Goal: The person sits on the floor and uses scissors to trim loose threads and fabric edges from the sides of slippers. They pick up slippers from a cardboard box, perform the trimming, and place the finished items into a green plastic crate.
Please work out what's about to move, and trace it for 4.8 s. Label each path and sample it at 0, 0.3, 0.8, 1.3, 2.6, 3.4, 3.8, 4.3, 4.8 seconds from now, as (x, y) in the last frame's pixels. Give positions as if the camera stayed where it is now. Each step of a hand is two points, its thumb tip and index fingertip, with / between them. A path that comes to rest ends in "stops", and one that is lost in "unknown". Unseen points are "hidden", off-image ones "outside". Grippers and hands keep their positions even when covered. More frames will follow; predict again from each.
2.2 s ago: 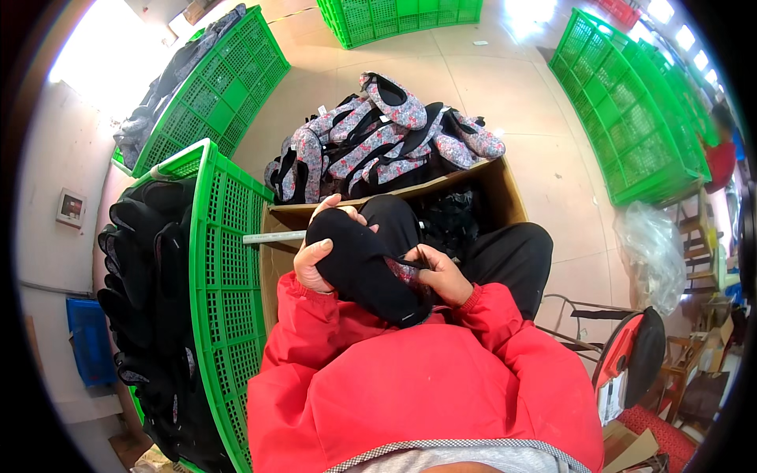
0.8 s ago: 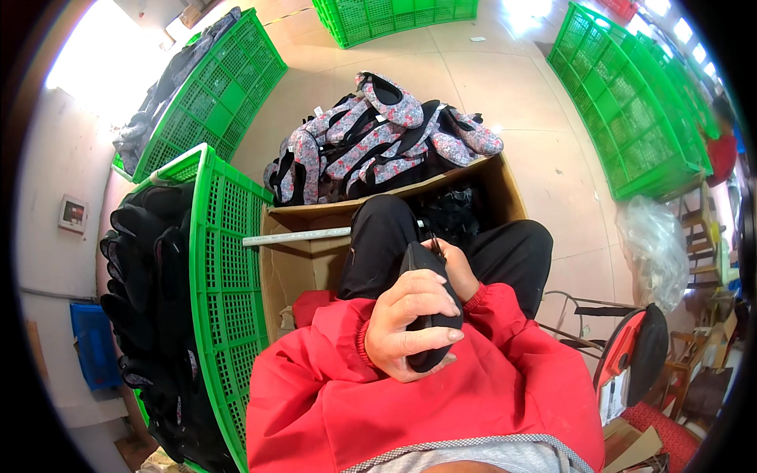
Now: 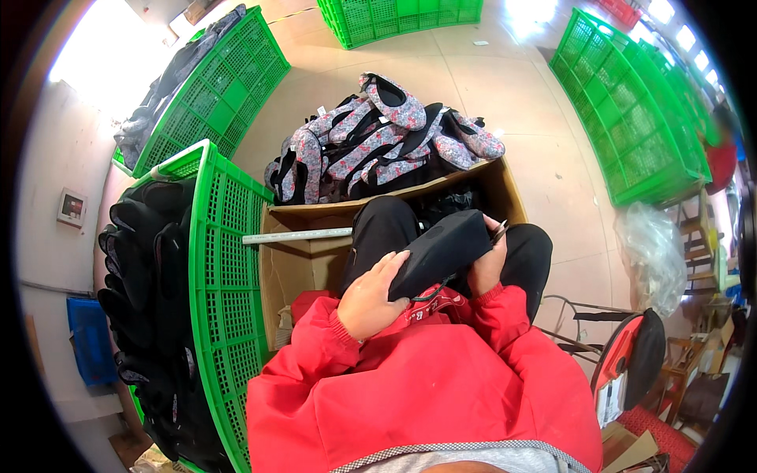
black slipper: (441, 253) (444, 251) (456, 244) (444, 229) (141, 412) (143, 415) (143, 415) (143, 415) hidden
small thread-snip scissors: (499, 231) (505, 230) hidden hidden (448, 251) (455, 257) stops
left hand: (408, 302)/(406, 251) (416, 304)/(404, 246) (427, 305)/(418, 248) (427, 285)/(419, 254) (154, 408)/(156, 421) (138, 263)/(134, 241) (141, 244)/(141, 239) (151, 256)/(138, 237) (173, 221)/(158, 212)
right hand: (473, 226)/(479, 217) (477, 224)/(485, 210) (449, 238)/(444, 221) (459, 228)/(454, 225) (447, 230)/(443, 235) (455, 243)/(453, 241) (461, 247)/(459, 246) stops

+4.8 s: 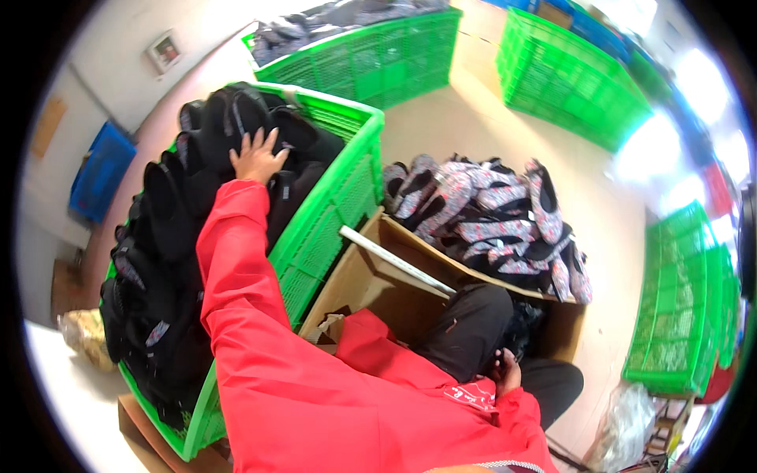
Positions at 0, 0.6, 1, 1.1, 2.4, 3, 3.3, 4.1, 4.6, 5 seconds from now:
floral slipper with black trim: (544, 203) (544, 203) (544, 203) (546, 205) (506, 322) (474, 358) (460, 364) (438, 370) stops
small thread-snip scissors: (499, 359) (501, 358) (500, 353) (501, 357) (521, 359) (510, 367) stops
left hand: (285, 152)/(274, 129) (307, 119)/(295, 93) (502, 207)/(507, 188) (533, 231)/(541, 211) (496, 349)/(490, 335) (436, 401)/(435, 399) (437, 397)/(429, 387) (492, 359)/(495, 349) stops
right hand: (507, 354)/(505, 349) (492, 357)/(493, 349) (498, 353)/(496, 343) (496, 356)/(493, 347) (511, 355)/(510, 348) (492, 369)/(512, 348) (491, 375)/(506, 349) (485, 373)/(501, 360) stops

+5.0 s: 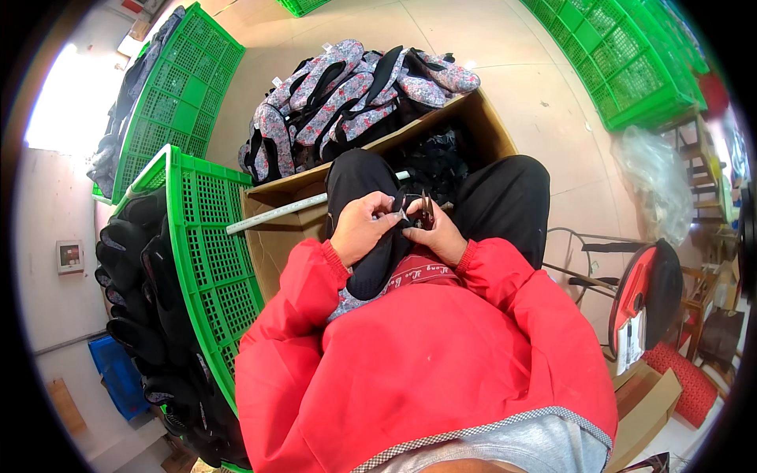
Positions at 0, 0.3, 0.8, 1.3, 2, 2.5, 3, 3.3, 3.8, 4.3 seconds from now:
small thread-snip scissors: (427, 212) (432, 204) (432, 187) (435, 192) (423, 209) stops
left hand: (399, 217)/(396, 211) (400, 218)/(394, 212) (408, 219)/(399, 214) (405, 210)/(397, 216) (406, 205)/(401, 208) (410, 198)/(408, 205) stops
right hand: (405, 235)/(410, 213) (413, 220)/(411, 211) (408, 198)/(404, 196) (442, 178)/(432, 186) (424, 214)/(428, 212) stops

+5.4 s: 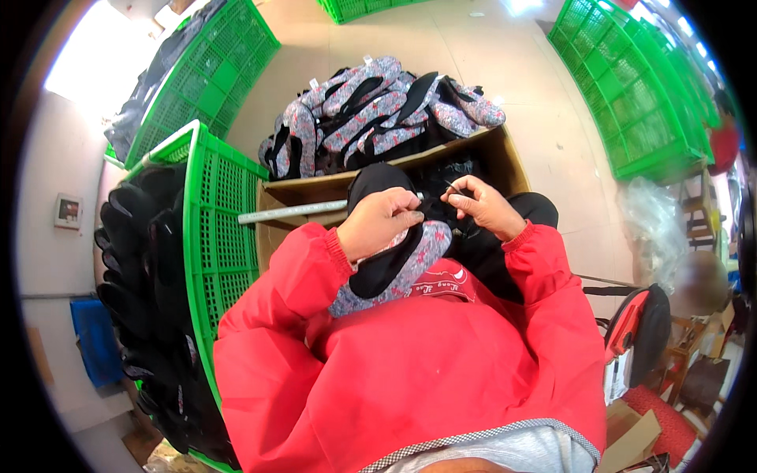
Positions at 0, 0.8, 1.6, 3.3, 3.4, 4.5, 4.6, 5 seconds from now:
floral slipper with black trim: (394, 263) (418, 206) (388, 212) (390, 208) stops
small thread-snip scissors: (455, 193) (437, 241) (428, 229) (416, 276) (418, 274) (405, 272) stops
left hand: (418, 216)/(413, 218) (397, 270)/(402, 261) (388, 296)/(396, 288) (392, 278)/(391, 276) (391, 278)/(391, 276) (395, 281)/(393, 283) stops
right hand: (450, 200)/(451, 198) (425, 255)/(422, 250) (421, 234)/(418, 224) (409, 280)/(409, 279) (415, 277)/(412, 276) (408, 267)/(410, 278) stops

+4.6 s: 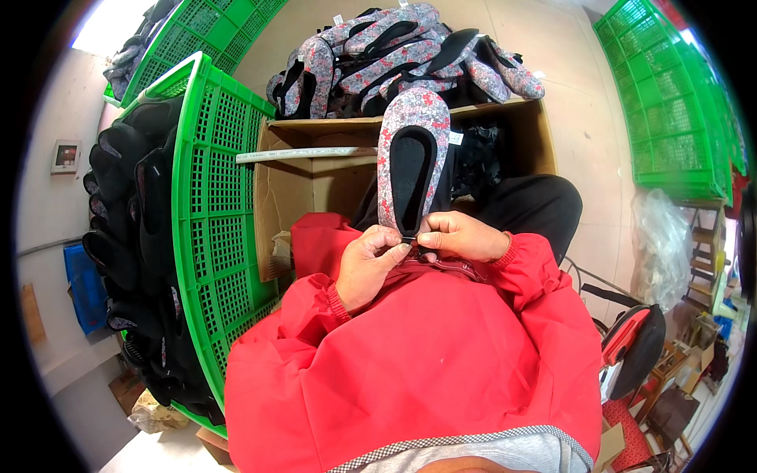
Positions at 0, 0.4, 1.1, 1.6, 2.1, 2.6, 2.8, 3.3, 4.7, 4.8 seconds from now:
floral slipper with black trim: (413, 163) (413, 164) (414, 166) (414, 165) (410, 163) (408, 165) (370, 207) (394, 236) (382, 208) (382, 206)
small thread-snip scissors: (418, 240) (418, 240) (436, 210) (438, 209) (438, 210) (429, 254) (445, 234) (436, 216) (455, 200) (456, 197)
left hand: (404, 248)/(402, 249) (405, 250)/(403, 250) (372, 221)/(377, 216) (343, 192)/(342, 185) (394, 223)/(390, 220) (386, 211)/(396, 201) (393, 217)/(394, 205) (408, 218)/(416, 211) (424, 230)/(428, 217) (424, 232)/(429, 221)
right hand: (421, 236)/(421, 247) (420, 237)/(422, 247) (428, 222)/(416, 200) (429, 219)/(416, 202) (432, 221)/(419, 203) (444, 251)/(429, 245) (461, 243)/(447, 230) (428, 227)/(432, 208) (455, 217)/(453, 189) (455, 220)/(455, 183)

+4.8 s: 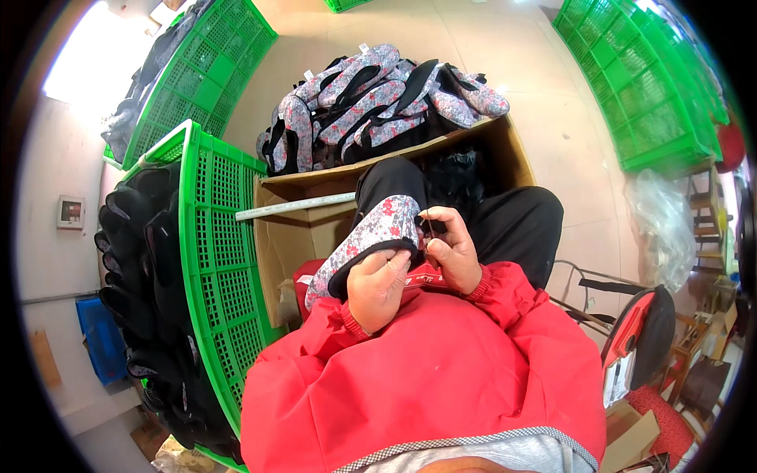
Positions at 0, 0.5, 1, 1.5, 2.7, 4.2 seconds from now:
floral slipper with black trim: (363, 246) (371, 241) (374, 233) (374, 231) (375, 232) (403, 241)
small thread-snip scissors: (428, 227) (452, 210) (435, 215) (427, 222) (436, 212) (431, 178)
left hand: (404, 264)/(406, 253) (416, 257)/(415, 234) (399, 221)/(407, 220) (406, 224)/(409, 218) (410, 221)/(415, 217) (393, 206)/(407, 174)
right hand: (429, 248)/(426, 215) (434, 221)/(428, 207) (437, 221)/(428, 205) (430, 227)/(430, 216) (433, 220)/(434, 208) (427, 197)/(426, 173)

